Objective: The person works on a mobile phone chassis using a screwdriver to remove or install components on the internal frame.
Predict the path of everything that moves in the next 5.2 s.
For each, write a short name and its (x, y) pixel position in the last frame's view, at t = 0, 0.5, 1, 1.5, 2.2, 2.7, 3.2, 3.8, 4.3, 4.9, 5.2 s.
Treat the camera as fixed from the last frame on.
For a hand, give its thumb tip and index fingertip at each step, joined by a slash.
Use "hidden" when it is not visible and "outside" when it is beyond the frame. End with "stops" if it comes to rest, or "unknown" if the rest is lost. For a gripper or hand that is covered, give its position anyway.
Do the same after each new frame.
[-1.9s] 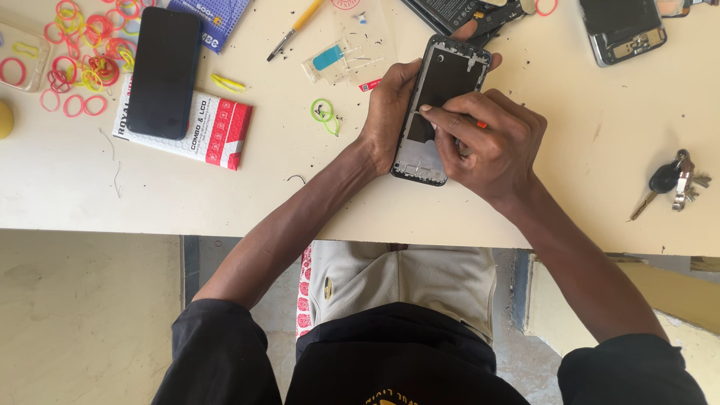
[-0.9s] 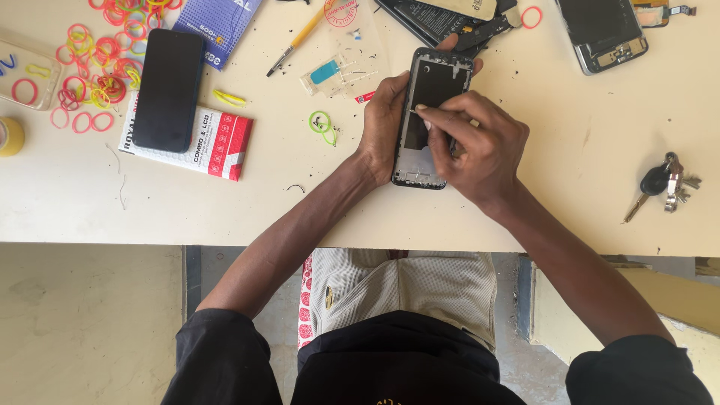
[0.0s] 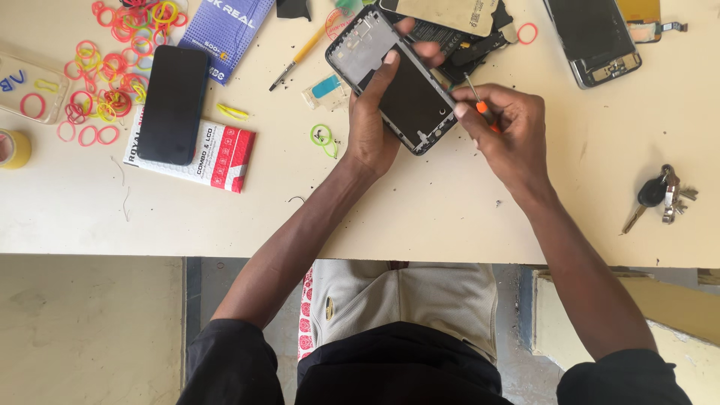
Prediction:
black and silver phone chassis: (394, 80) (405, 104) (416, 115) (426, 122) (429, 126) (424, 126) (421, 125) (446, 139) (433, 136) (445, 142) (441, 144)
left hand: (394, 56)/(405, 22) (406, 80)/(420, 57) (428, 97)/(441, 76) (441, 107)/(449, 88) (446, 113)/(430, 56) (441, 113)/(431, 62) (435, 111)/(423, 59) (456, 131)/(445, 64) (447, 123)/(440, 61) (455, 134)/(446, 67) (455, 130)/(444, 72)
right hand: (456, 108)/(456, 104) (448, 108)/(459, 124) (450, 102)/(456, 122) (455, 99)/(454, 111) (458, 95)/(477, 135) (450, 104)/(445, 104) (451, 104)/(444, 107) (469, 77)/(471, 120) (463, 116)/(455, 115) (471, 83)/(472, 128) (467, 92)/(467, 120)

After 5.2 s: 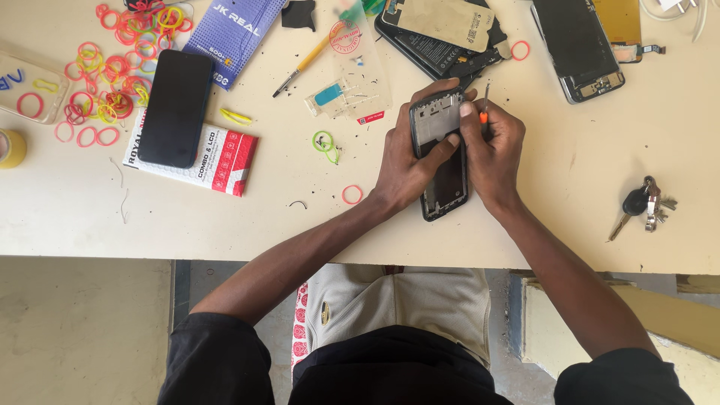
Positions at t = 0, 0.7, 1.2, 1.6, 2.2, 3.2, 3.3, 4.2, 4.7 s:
left hand: (454, 141)/(445, 85) (444, 132)/(439, 76) (445, 136)/(442, 78) (442, 134)/(438, 75) (440, 131)/(439, 77) (430, 109)/(440, 83) stops
right hand: (466, 105)/(464, 132) (454, 122)/(447, 117) (456, 111)/(451, 122) (454, 117)/(451, 121) (463, 110)/(453, 130) (466, 116)/(468, 115) (468, 114)/(465, 117) (469, 106)/(470, 124) (457, 123)/(454, 120)

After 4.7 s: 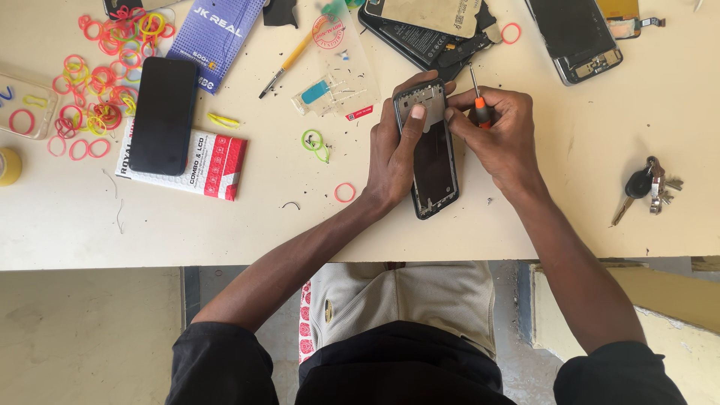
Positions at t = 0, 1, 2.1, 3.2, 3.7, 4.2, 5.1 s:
orange and grey screwdriver: (479, 102) (469, 101) (477, 94) (472, 110) (475, 104) (478, 105) (461, 98)
left hand: (418, 103)/(429, 76) (417, 102)/(430, 77) (416, 105)/(431, 77) (413, 103)/(424, 76) (411, 103)/(424, 76) (407, 101)/(420, 74) (438, 115)/(435, 76)
right hand: (449, 113)/(446, 110) (452, 110)/(469, 119) (456, 111)/(462, 117) (445, 99)/(452, 122) (446, 119)/(445, 118) (443, 113)/(446, 109) (440, 123)/(450, 116)

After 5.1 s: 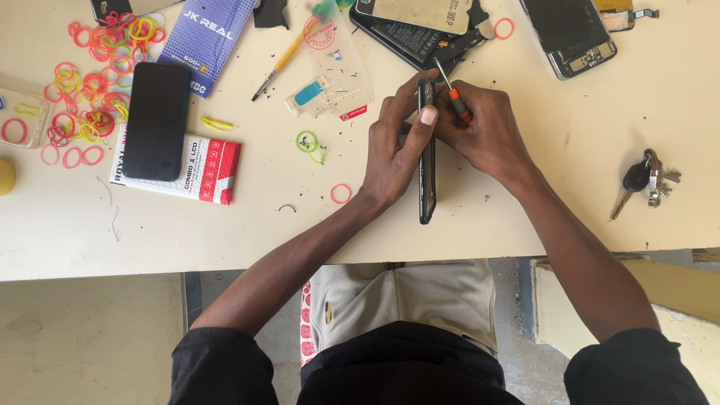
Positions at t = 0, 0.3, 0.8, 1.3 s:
black and silver phone chassis: (426, 151) (418, 147) (432, 144) (464, 137)
orange and grey screwdriver: (453, 94) (463, 88) (491, 79) hidden
left hand: (431, 111)/(427, 73) (408, 102)/(425, 66) (425, 119)/(428, 65) (452, 158)/(439, 82)
right hand: (433, 120)/(443, 113) (447, 111)/(443, 114) (478, 73)/(486, 84) (433, 63)/(425, 43)

